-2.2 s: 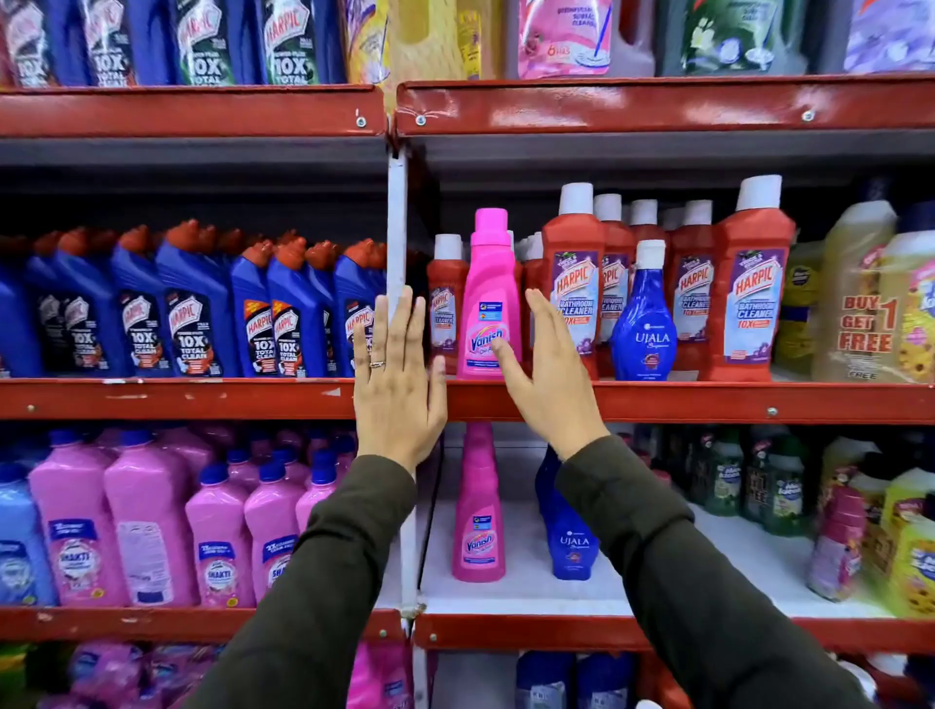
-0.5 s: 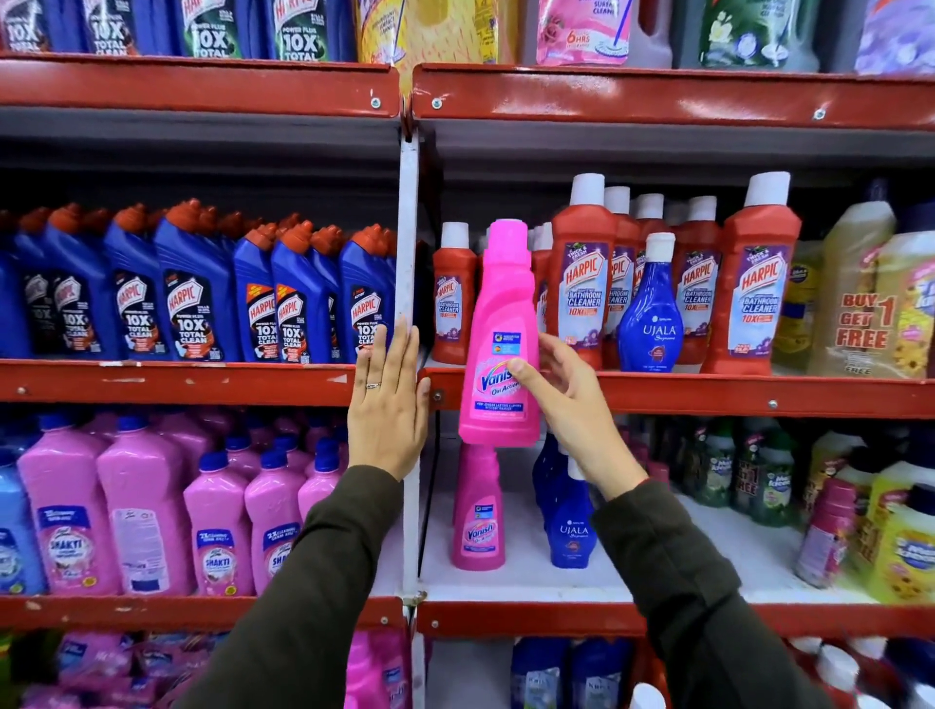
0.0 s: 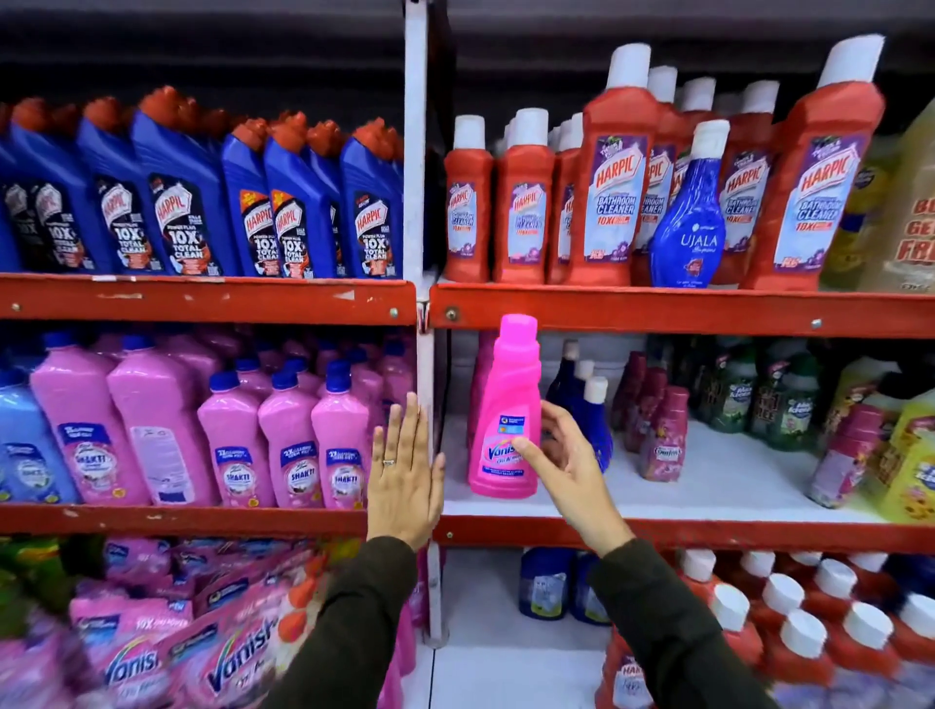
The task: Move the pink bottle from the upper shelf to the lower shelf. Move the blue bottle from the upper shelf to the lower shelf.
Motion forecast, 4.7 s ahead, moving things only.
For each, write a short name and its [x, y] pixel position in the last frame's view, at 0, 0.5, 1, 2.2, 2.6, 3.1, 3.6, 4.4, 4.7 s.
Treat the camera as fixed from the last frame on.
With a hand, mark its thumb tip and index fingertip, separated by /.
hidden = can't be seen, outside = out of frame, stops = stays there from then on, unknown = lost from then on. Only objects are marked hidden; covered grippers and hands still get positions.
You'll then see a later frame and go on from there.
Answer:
pink Vanish bottle: [507, 409] [498, 435] [493, 440] [520, 442] stops
blue Ujala bottle: [691, 218] [691, 218] [691, 218] [691, 218] [691, 218] [695, 218] [729, 181] [667, 396] [630, 452]
left hand: [431, 451]/[412, 400] [439, 493]/[416, 448] [442, 493]/[420, 444] [515, 373]/[488, 318] [553, 267]/[528, 208] [554, 274]/[529, 223] [554, 275]/[532, 222] [545, 416]/[525, 360] [530, 474]/[502, 428]
right hand: [520, 442]/[527, 407] [506, 464]/[517, 433] [500, 468]/[509, 436] [645, 361]/[673, 315] [720, 243]/[757, 196] [704, 240]/[708, 214] [744, 194]/[747, 165] [669, 412]/[677, 373] [632, 465]/[636, 433]

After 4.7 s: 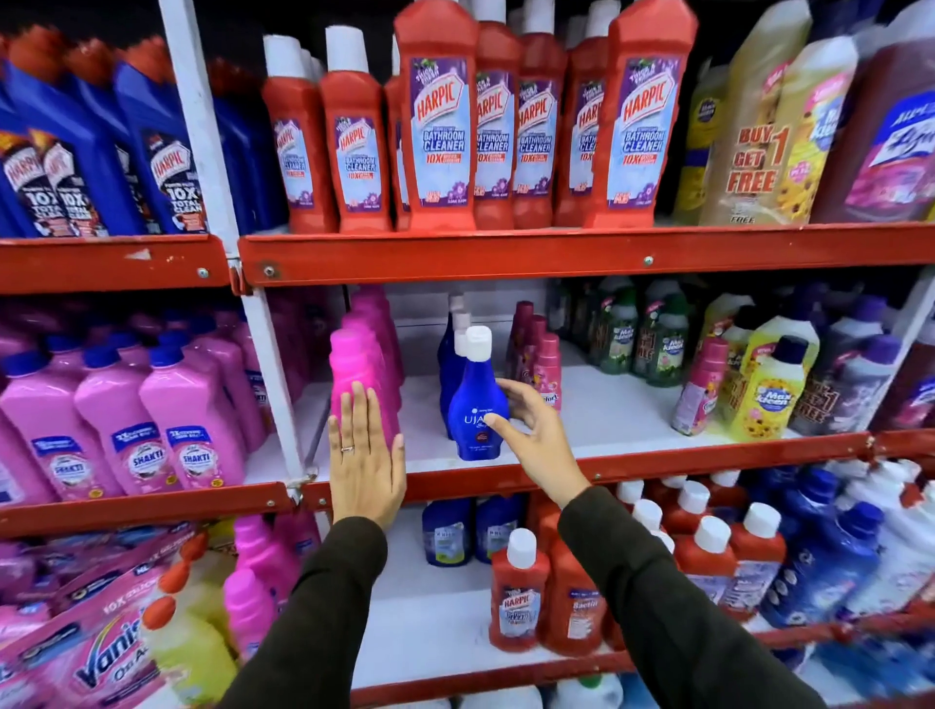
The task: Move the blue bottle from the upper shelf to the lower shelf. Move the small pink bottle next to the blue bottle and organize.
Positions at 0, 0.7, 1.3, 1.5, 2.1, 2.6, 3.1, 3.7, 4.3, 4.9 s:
small pink Comfort bottle: [700, 387] [700, 387] [700, 387] [700, 387] [700, 387] [700, 385] [630, 385] [558, 405] stops
left hand: [391, 433]/[360, 389] [389, 446]/[353, 407] [392, 449]/[355, 409] [443, 441]/[412, 398] [496, 443]/[469, 401] [494, 442]/[473, 397] [492, 441]/[472, 397] [491, 442]/[468, 399] [500, 446]/[473, 398] [553, 407]/[535, 398]
right hand: [487, 415]/[492, 383] [478, 422]/[482, 394] [515, 421]/[521, 392] [563, 413]/[567, 386] [700, 383]/[744, 362] [696, 381]/[717, 363] [621, 374]/[647, 360] [542, 392]/[573, 379] [577, 391]/[587, 385] [590, 395]/[554, 399]

